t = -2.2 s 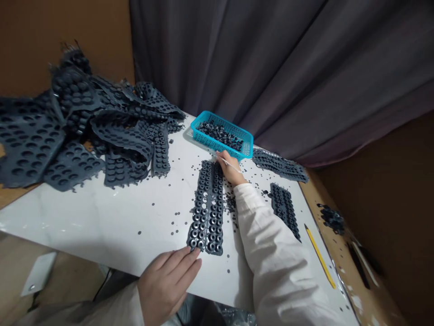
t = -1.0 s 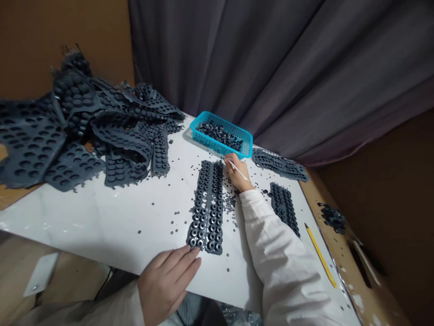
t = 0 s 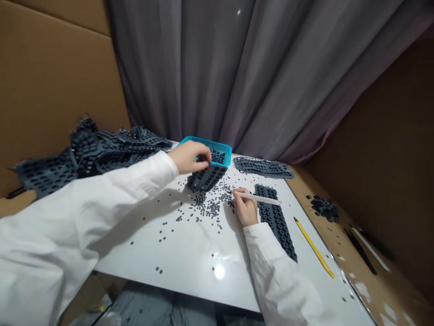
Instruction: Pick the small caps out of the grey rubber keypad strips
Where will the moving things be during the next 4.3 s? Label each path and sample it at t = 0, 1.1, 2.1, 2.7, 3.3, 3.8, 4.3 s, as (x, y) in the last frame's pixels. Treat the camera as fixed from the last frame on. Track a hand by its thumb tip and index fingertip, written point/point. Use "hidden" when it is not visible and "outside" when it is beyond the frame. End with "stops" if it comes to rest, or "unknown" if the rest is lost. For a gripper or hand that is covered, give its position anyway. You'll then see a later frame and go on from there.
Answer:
grey rubber keypad strip: (207, 177) (213, 145) (177, 154) (167, 146) (183, 147) (201, 224) (199, 210)
white craft knife: (259, 198) (204, 216) (199, 225) (174, 223) (223, 192) (238, 192) (240, 198)
left hand: (205, 164)/(207, 164) (215, 109)/(215, 107) (172, 116)/(171, 116) (154, 110)/(155, 110) (177, 103)/(177, 102) (184, 278)/(191, 281) (189, 213)/(191, 205)
right hand: (235, 191)/(233, 194) (209, 209)/(197, 211) (186, 217)/(179, 216) (156, 217)/(152, 216) (209, 178)/(205, 193) (206, 187)/(214, 185) (204, 188)/(213, 183)

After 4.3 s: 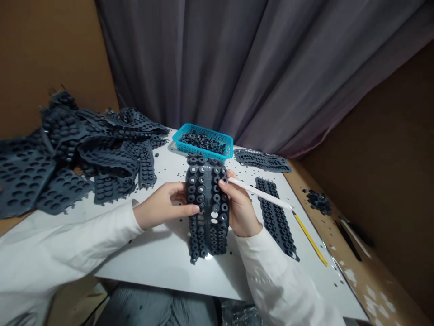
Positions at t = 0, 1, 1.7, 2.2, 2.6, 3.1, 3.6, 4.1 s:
grey rubber keypad strip: (207, 204) (215, 228) (201, 209) (200, 215) (201, 210) (198, 206) (204, 199) (204, 200)
white craft knife: (259, 193) (319, 288) (235, 210) (238, 201) (240, 199) (237, 201) (241, 201) (241, 200)
left hand: (201, 208)/(200, 199) (196, 219)/(204, 210) (197, 185)/(194, 178) (198, 198)/(191, 170) (198, 198)/(195, 169) (197, 195)/(186, 164) (194, 195)/(195, 169) (196, 199)/(198, 173)
right hand: (218, 181)/(226, 175) (239, 229)/(262, 222) (210, 191)/(220, 190) (217, 185)/(224, 189) (220, 184)/(227, 187) (211, 196)/(220, 191) (217, 186)/(227, 189) (219, 185)/(228, 187)

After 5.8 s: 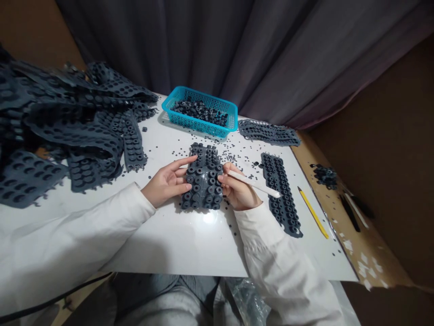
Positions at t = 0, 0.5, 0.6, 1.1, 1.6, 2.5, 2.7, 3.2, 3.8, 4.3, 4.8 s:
white craft knife: (252, 183) (274, 177) (284, 178) (288, 183) (295, 181) (246, 217) (247, 217) (240, 231) (230, 231) (240, 219) (238, 218)
left hand: (194, 185)/(197, 157) (195, 189)/(196, 160) (196, 190)/(196, 160) (190, 177)/(193, 161) (190, 181)/(194, 160) (195, 187)/(195, 164) (195, 187)/(194, 164) (196, 187)/(194, 166) (195, 188)/(193, 168) (197, 187)/(193, 165) (198, 186)/(190, 166)
right hand: (218, 177)/(228, 172) (248, 164)/(232, 168) (256, 165)/(241, 163) (258, 159)/(260, 159) (266, 157)/(266, 160) (206, 198)/(205, 197) (206, 200)/(205, 198) (203, 203)/(200, 201) (204, 201)/(198, 196) (203, 200)/(204, 198) (204, 199)/(203, 198)

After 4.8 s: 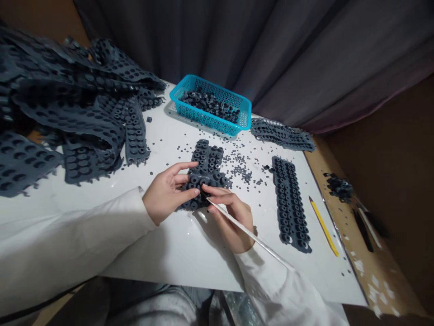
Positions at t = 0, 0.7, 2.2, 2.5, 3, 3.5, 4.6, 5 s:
white craft knife: (250, 234) (253, 227) (256, 233) (257, 231) (257, 233) (255, 245) (259, 236) (263, 238)
left hand: (204, 190)/(196, 165) (207, 191)/(196, 168) (202, 191)/(191, 156) (202, 192)/(201, 174) (202, 193)/(199, 171) (203, 196)/(199, 172) (204, 194)/(199, 173) (200, 200)/(202, 172)
right hand: (210, 206)/(209, 205) (211, 203)/(211, 201) (214, 209)/(211, 205) (214, 207)/(212, 204) (215, 207)/(213, 204) (215, 205)/(210, 202) (214, 208)/(213, 205) (218, 214)/(214, 210)

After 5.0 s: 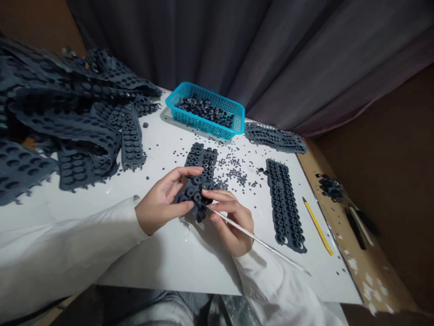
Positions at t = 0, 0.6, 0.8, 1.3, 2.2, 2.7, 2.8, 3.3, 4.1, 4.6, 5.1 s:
white craft knife: (256, 238) (253, 243) (248, 246) (247, 249) (251, 238) (259, 239) (259, 239) (252, 242) (250, 240) (248, 252) (244, 255)
left hand: (195, 203)/(197, 175) (196, 194)/(194, 177) (199, 194)/(194, 178) (197, 194)/(193, 178) (199, 185)/(190, 175) (200, 194)/(205, 186) (203, 197)/(204, 184) (205, 199)/(201, 189) stops
right hand: (213, 216)/(210, 212) (209, 213)/(206, 209) (209, 215)/(205, 211) (207, 213)/(206, 209) (210, 210)/(208, 207) (215, 213)/(216, 209) (215, 211)/(216, 208) (211, 214)/(210, 208) (210, 213)/(209, 207) (207, 214)/(204, 208) (206, 213)/(202, 203)

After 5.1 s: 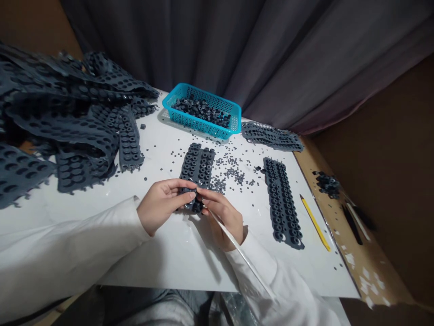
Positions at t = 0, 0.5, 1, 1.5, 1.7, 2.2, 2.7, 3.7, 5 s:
white craft knife: (240, 252) (247, 235) (249, 229) (245, 235) (244, 247) (245, 235) (249, 234) (276, 218) (254, 242)
left hand: (200, 196)/(195, 188) (198, 193)/(195, 185) (199, 193)/(195, 185) (198, 195)/(195, 186) (199, 196)/(195, 188) (198, 194)/(195, 185) (199, 195)/(195, 185) (199, 197)/(195, 178) (199, 203)/(199, 198)
right hand: (203, 212)/(198, 202) (210, 209)/(207, 203) (209, 207)/(207, 203) (208, 209)/(204, 203) (207, 210)/(202, 205) (209, 207)/(206, 201) (208, 207)/(205, 203) (242, 186)/(239, 185) (207, 214)/(206, 212)

